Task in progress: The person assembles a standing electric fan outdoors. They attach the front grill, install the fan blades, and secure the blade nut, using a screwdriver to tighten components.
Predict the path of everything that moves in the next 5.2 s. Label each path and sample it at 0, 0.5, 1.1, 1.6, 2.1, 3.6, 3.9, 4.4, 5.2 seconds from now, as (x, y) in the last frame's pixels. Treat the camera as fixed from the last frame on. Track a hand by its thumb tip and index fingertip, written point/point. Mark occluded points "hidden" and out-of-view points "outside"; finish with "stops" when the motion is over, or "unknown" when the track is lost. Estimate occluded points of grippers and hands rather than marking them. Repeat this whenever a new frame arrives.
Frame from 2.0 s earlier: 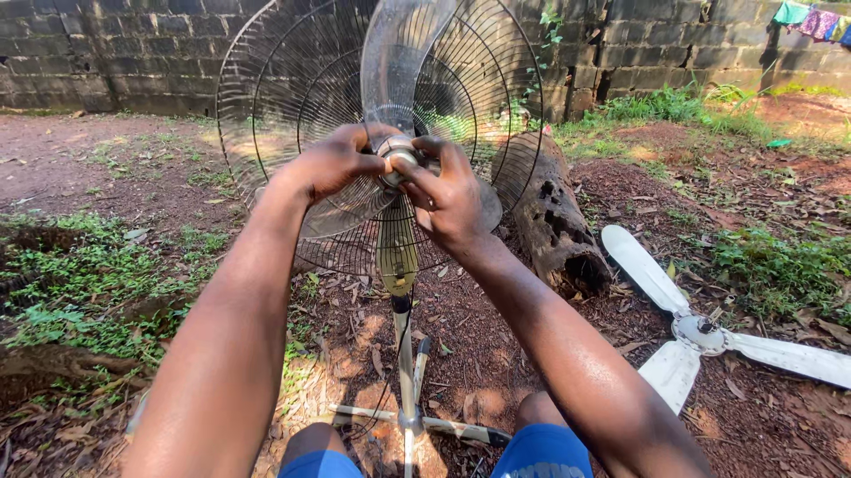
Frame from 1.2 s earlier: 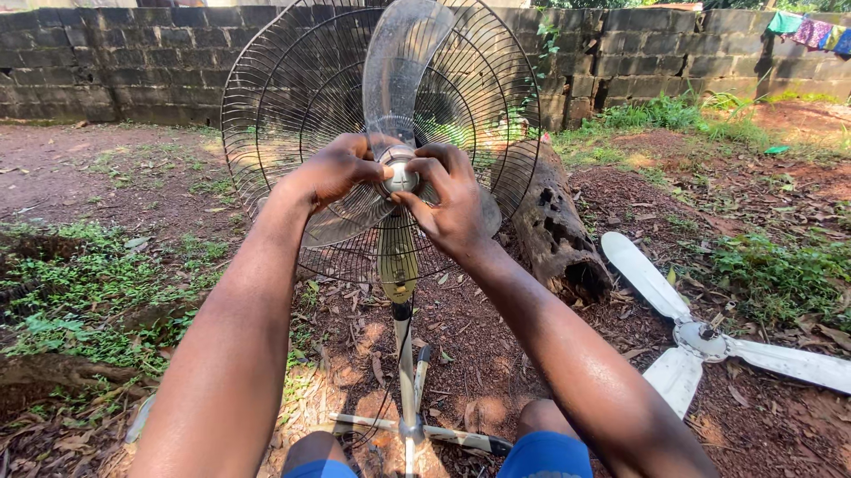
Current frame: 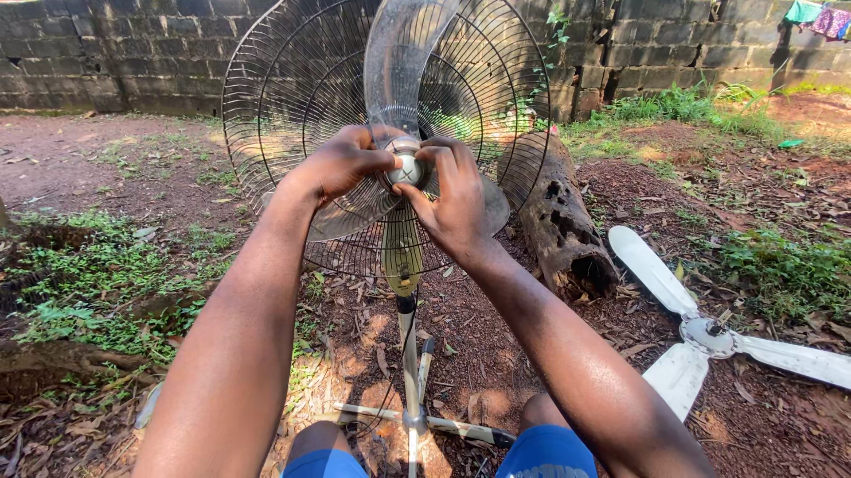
left hand: (398, 166)/(413, 149) (400, 172)/(412, 147) (396, 174)/(411, 148) (406, 170)/(411, 147) (401, 175)/(412, 150) (399, 184)/(413, 145) (409, 176)/(415, 149) (401, 182)/(413, 141) (408, 192)/(411, 144)
right hand: (395, 191)/(421, 160) (403, 195)/(423, 158) (405, 186)/(413, 148) (398, 192)/(420, 139) (399, 194)/(418, 144) (407, 195)/(419, 142) (403, 191)/(414, 143) (411, 182)/(413, 135) (408, 201)/(412, 155)

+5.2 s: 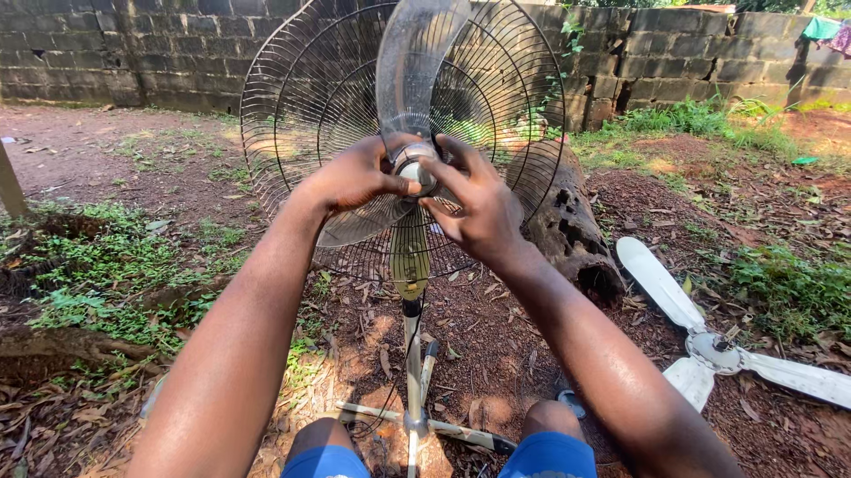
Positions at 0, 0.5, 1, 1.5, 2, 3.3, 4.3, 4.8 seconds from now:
round white blade nut: (418, 177) (414, 181) (427, 367) (428, 391) (433, 404) (413, 230) hidden hidden
translucent grey three-blade propeller: (414, 162) (412, 164) (412, 164) hidden hidden (418, 154) (416, 126) (414, 123)
pedestal fan with wire rear grill: (410, 255) (410, 255) (410, 255) (410, 255) (410, 255) (410, 255) (414, 241) (409, 233)
left hand: (421, 193)/(425, 146) (394, 191)/(362, 172) (421, 385)/(414, 358) (423, 419)/(418, 384) (427, 420)/(423, 390) (400, 160)/(406, 124) (398, 142)/(399, 110) (405, 138)/(412, 99)
right hand: (421, 201)/(427, 157) (419, 199)/(426, 165) (436, 374)/(439, 363) (436, 420)/(437, 405) (443, 413)/(442, 401) (414, 180)/(404, 188) (433, 135)/(441, 136) (425, 132)/(434, 144)

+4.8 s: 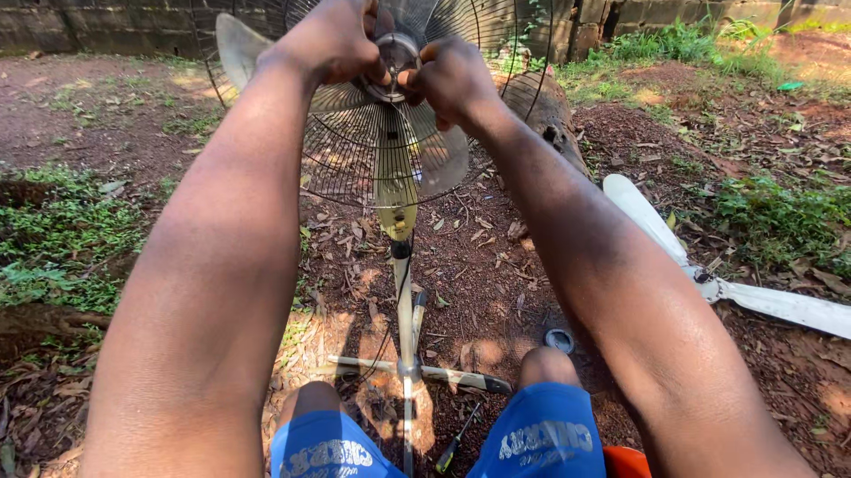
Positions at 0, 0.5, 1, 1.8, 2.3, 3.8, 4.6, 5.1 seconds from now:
round white blade nut: hidden hidden (494, 159) (438, 159) (425, 83) (403, 67) stops
translucent grey three-blade propeller: (392, 64) (404, 75) (415, 95) (416, 56) (402, 68) stops
left hand: (383, 82)/(389, 34) (399, 118)/(399, 49) (413, 125)/(399, 37) (415, 93)/(413, 15) (403, 105)/(404, 32) (404, 90)/(410, 33) (405, 78)/(408, 37) (405, 83)/(408, 42)
right hand: (405, 74)/(416, 87) (421, 95)/(423, 83) (492, 127)/(499, 120) (441, 143)/(438, 150) (422, 95)/(427, 63) (408, 86)/(406, 60) (407, 97)/(403, 61) (401, 94)/(402, 56)

